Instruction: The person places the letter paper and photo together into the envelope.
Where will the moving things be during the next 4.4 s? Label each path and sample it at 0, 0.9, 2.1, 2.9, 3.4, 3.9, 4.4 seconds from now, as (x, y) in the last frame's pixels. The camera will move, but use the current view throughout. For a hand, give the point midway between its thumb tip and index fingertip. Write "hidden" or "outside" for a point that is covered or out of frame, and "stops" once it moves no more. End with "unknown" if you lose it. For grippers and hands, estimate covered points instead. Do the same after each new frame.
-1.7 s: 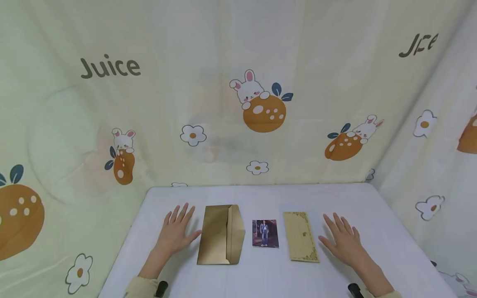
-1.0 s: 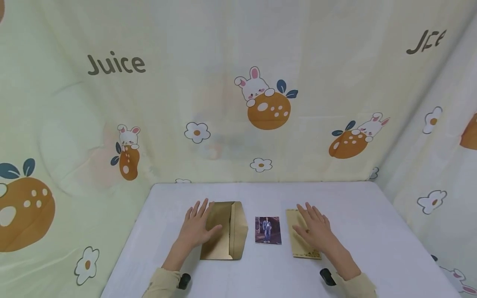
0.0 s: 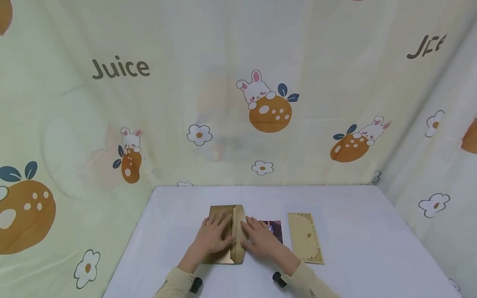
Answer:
left hand: (241, 223) (241, 228) (237, 236) stops
right hand: (250, 228) (245, 234) (252, 230) (284, 225) (283, 225) (288, 215) (281, 213)

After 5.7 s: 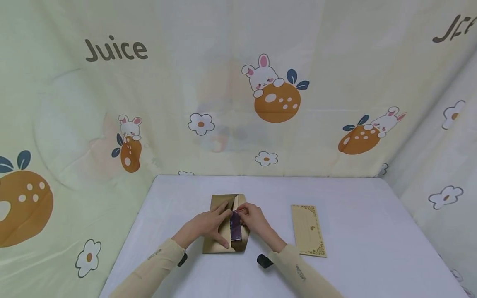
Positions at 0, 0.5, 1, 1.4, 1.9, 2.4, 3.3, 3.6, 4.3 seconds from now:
right hand: (246, 209) (240, 212) (240, 212) (250, 209) (271, 212) (300, 216) (322, 222) (325, 221) (321, 217)

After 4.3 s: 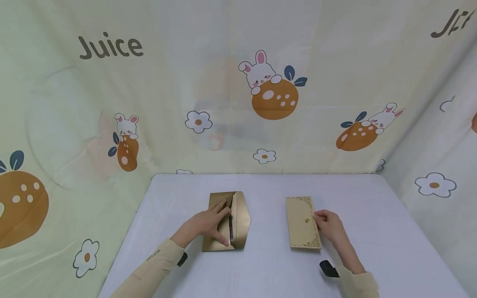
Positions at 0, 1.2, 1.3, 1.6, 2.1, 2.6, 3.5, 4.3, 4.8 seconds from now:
folded ornate letter paper: (303, 222) (265, 217) (261, 217) (254, 218) (246, 218) (244, 218) (239, 216) (233, 218) (230, 221)
right hand: (319, 214) (282, 207) (278, 208) (272, 208) (266, 208) (263, 209) (257, 207) (247, 207) (240, 209)

